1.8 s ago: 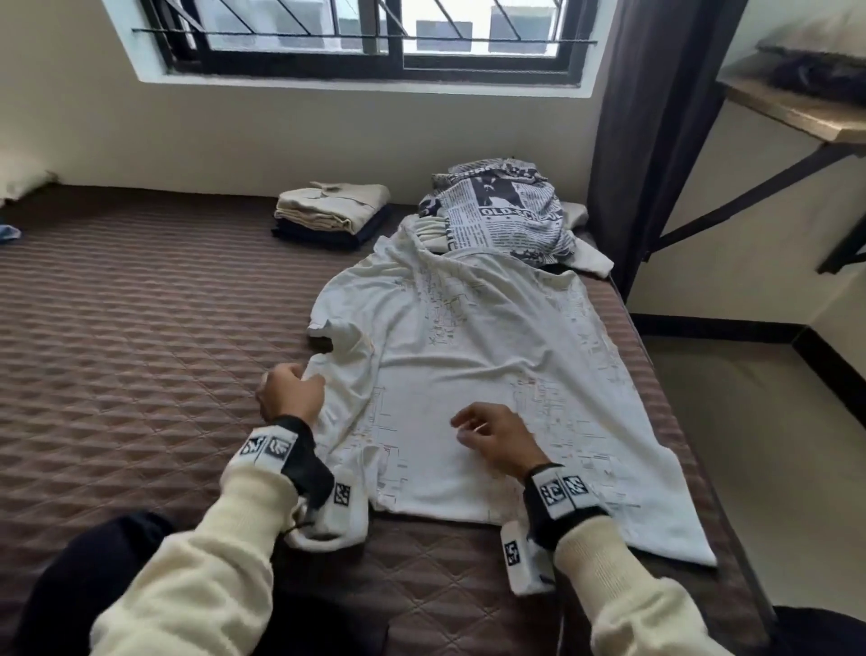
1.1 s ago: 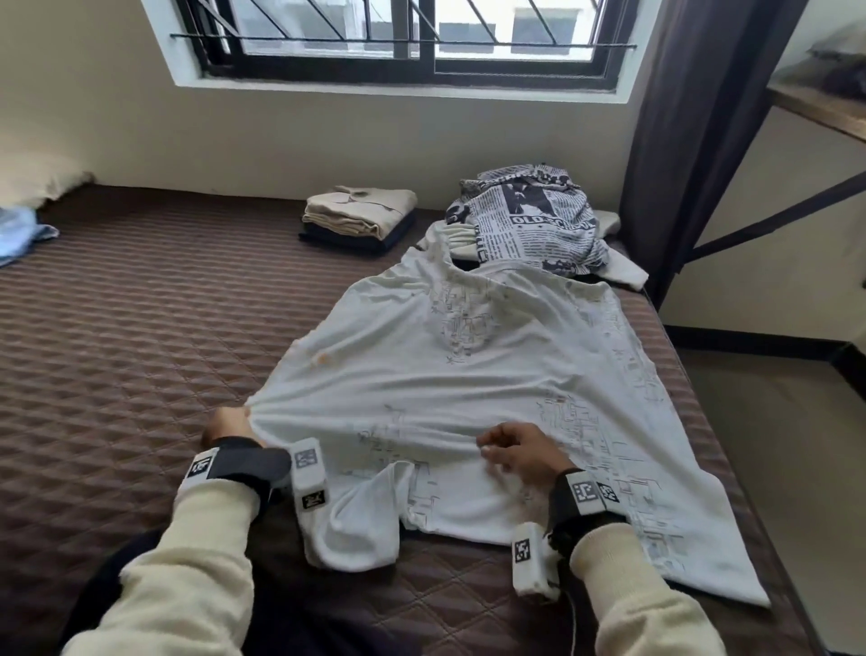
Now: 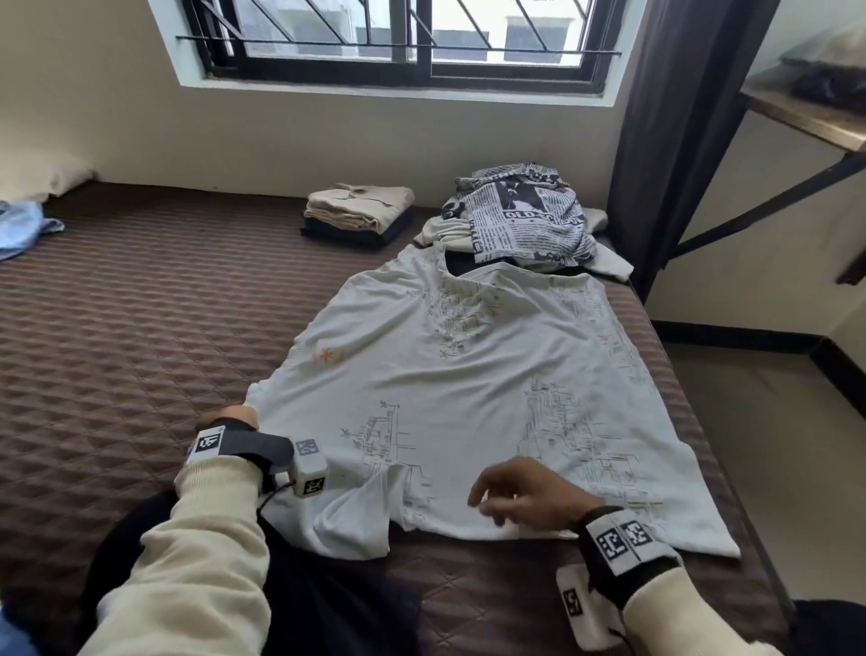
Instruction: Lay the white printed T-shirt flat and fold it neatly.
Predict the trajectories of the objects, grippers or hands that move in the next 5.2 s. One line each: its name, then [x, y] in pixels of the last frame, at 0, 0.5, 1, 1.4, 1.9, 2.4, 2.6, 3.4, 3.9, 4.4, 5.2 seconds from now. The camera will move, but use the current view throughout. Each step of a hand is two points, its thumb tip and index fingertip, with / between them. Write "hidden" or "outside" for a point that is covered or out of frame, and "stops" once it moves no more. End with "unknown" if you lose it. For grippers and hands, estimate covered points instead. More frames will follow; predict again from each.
white printed T-shirt: [480, 392] [482, 403] [487, 379] [486, 361] [475, 382] [474, 396] [480, 399] [483, 413] [480, 418] [475, 391] [480, 352]
left hand: [283, 447]/[263, 424] [338, 316]/[336, 324] [381, 274]/[368, 270] [369, 243]/[365, 244] [364, 285]/[342, 274] [323, 396]/[259, 396] [288, 476]/[281, 419] [423, 451]/[429, 428] [431, 532]/[437, 512] [434, 445]/[434, 436] [443, 361]/[432, 352]
right hand: [482, 508]/[471, 509] [579, 350]/[586, 363] [593, 290]/[609, 277] [618, 279]/[625, 282] [612, 320]/[628, 309] [649, 461]/[677, 467] [663, 481]/[682, 504] [621, 516]/[623, 483] [635, 545]/[642, 539] [697, 489]/[684, 482] [641, 362]/[645, 381]

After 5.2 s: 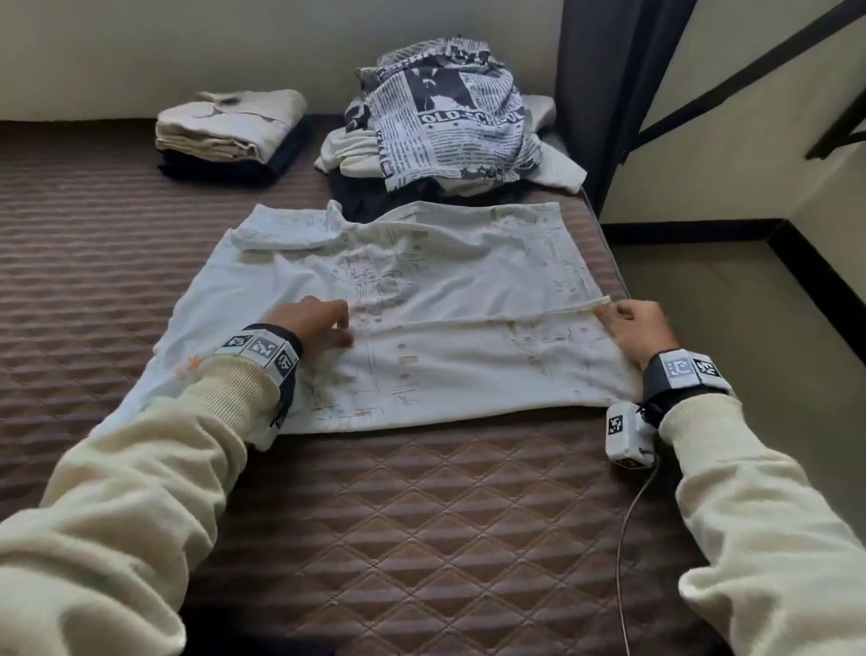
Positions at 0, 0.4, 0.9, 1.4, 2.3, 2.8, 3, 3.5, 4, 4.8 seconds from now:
white printed T-shirt: [399, 318] [389, 321] [375, 334] [363, 321] [373, 287] [363, 330] [342, 330] [333, 322] [325, 320] [351, 309]
left hand: [354, 336]/[341, 325] [365, 429]/[368, 413] [227, 483]/[208, 393] [170, 365]/[174, 377] [171, 359]/[162, 360] [182, 373]/[151, 378] [165, 390]/[143, 399] [126, 355]/[122, 369] [137, 377]/[127, 393] [122, 384]/[131, 389]
right hand: [594, 303]/[598, 325] [614, 397]/[635, 383] [355, 425]/[362, 398] [231, 333]/[248, 334] [272, 326]/[295, 326] [267, 282]/[301, 268] [261, 289]/[266, 261] [287, 297]/[305, 261] [264, 278]/[291, 253] [337, 344]/[328, 344]

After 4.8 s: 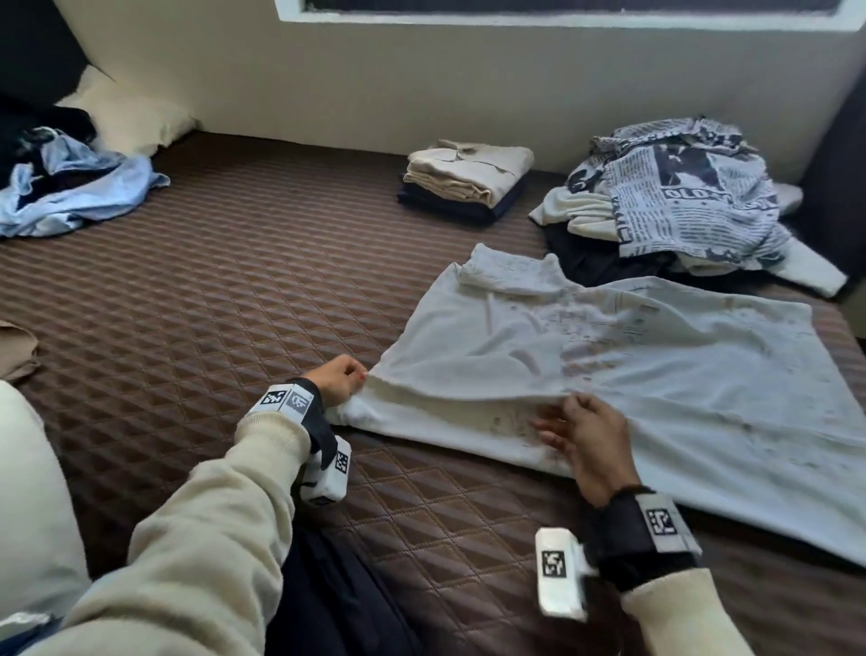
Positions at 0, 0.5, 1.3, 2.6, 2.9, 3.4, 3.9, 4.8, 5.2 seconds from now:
white printed T-shirt: [595, 368] [621, 388] [624, 379] [634, 362] [609, 377] [616, 390] [590, 402] [610, 382] [612, 389]
left hand: [364, 374]/[364, 380] [380, 351]/[374, 391] [351, 365]/[361, 355] [384, 347]/[361, 367] [355, 382]/[345, 391] [339, 387]/[338, 386] [341, 371]/[347, 388] [364, 398]/[351, 409] [402, 379]/[375, 401]
right hand: [567, 397]/[556, 393] [582, 435]/[596, 417] [549, 384]/[552, 376] [544, 278]/[552, 274] [558, 408]/[563, 383] [584, 437]/[601, 398] [567, 355]/[573, 341] [614, 409]/[613, 407] [809, 524]/[844, 559]

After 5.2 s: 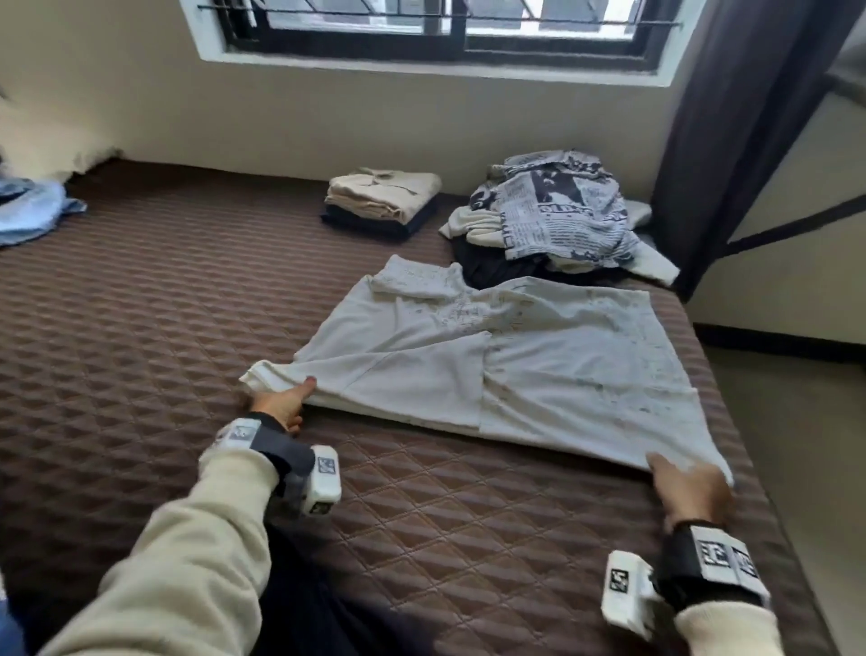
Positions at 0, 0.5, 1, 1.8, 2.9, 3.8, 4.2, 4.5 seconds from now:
white printed T-shirt: [494, 363] [500, 361] [494, 399] [501, 396] [501, 396] [501, 396] [500, 405] [495, 401]
left hand: [317, 371]/[296, 396] [323, 366]/[297, 390] [269, 413]/[255, 427] [444, 377]/[435, 357] [495, 474]/[472, 402] [358, 347]/[357, 344] [339, 351]/[301, 360] [299, 328]/[279, 331]
right hand: [642, 453]/[671, 478] [669, 430]/[687, 444] [740, 511]/[771, 526] [659, 450]/[662, 416] [655, 505]/[657, 453] [560, 412]/[547, 407] [501, 413]/[502, 391] [499, 414]/[502, 387]

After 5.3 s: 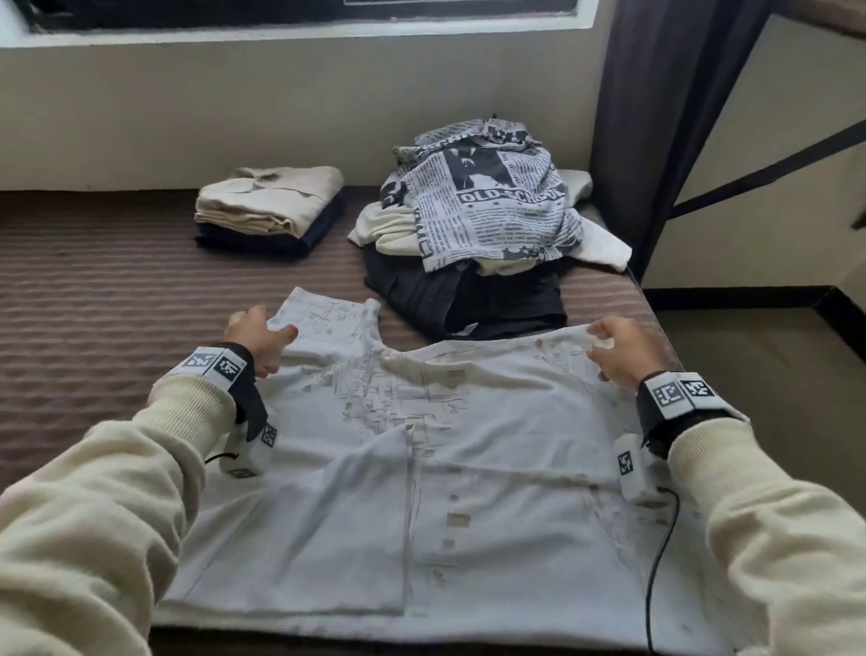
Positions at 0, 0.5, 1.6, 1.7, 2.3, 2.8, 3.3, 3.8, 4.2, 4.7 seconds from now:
white printed T-shirt: [433, 473] [433, 469] [408, 579] [410, 564] [407, 622] [417, 652] [417, 652] [344, 592] [308, 624] [359, 623]
left hand: [292, 327]/[262, 312] [274, 307]/[268, 314] [292, 472]/[303, 448] [342, 508]/[354, 470] [298, 550]/[354, 501] [316, 551]/[371, 494] [152, 522]/[154, 504] [144, 511]/[142, 491] [150, 514]/[129, 485] [132, 467]/[158, 390]
right hand: [588, 350]/[588, 334] [579, 332]/[576, 331] [658, 530]/[647, 500] [651, 539]/[643, 512] [718, 575]/[703, 558] [685, 632]/[647, 573] [361, 575]/[350, 537] [221, 516]/[231, 496] [258, 600]/[241, 587] [296, 582]/[276, 586]

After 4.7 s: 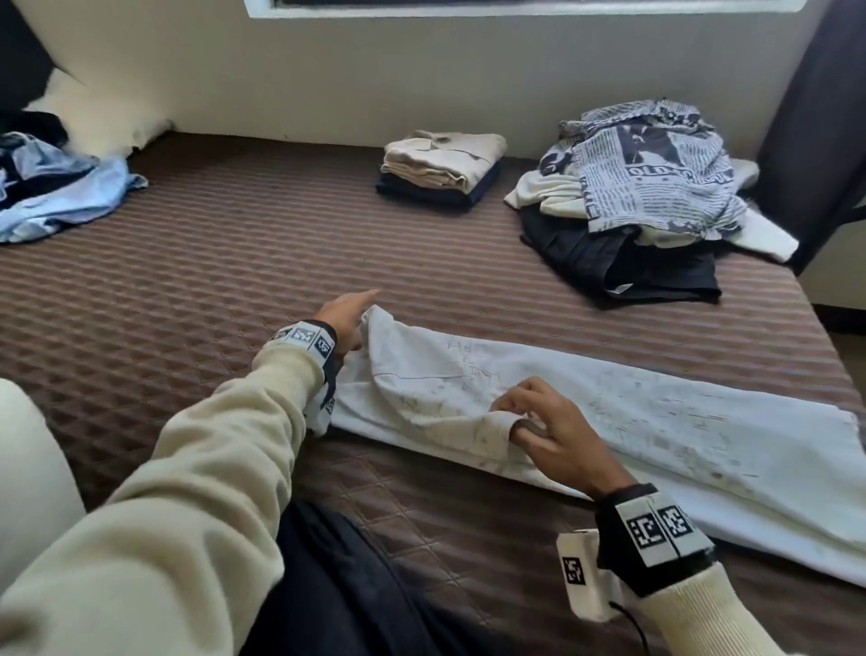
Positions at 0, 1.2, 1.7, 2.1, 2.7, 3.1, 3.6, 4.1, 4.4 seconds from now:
white printed T-shirt: [595, 430] [593, 421] [574, 417] [577, 427] [597, 411] [598, 406] [609, 425] stops
left hand: [355, 340]/[374, 289] [370, 332]/[360, 327] [359, 329]/[374, 300] [382, 342]/[414, 344] [364, 317]/[369, 321] [400, 335]/[414, 326] [482, 386]/[465, 341] [497, 403]/[463, 343] [503, 428]/[467, 344]
right hand: [500, 427]/[492, 422] [536, 366]/[527, 371] [477, 442]/[469, 429] [458, 467]/[436, 456] [536, 363]/[533, 376] [524, 363]/[537, 360] [516, 432]/[560, 343] [569, 417]/[559, 361] [498, 412]/[515, 356]

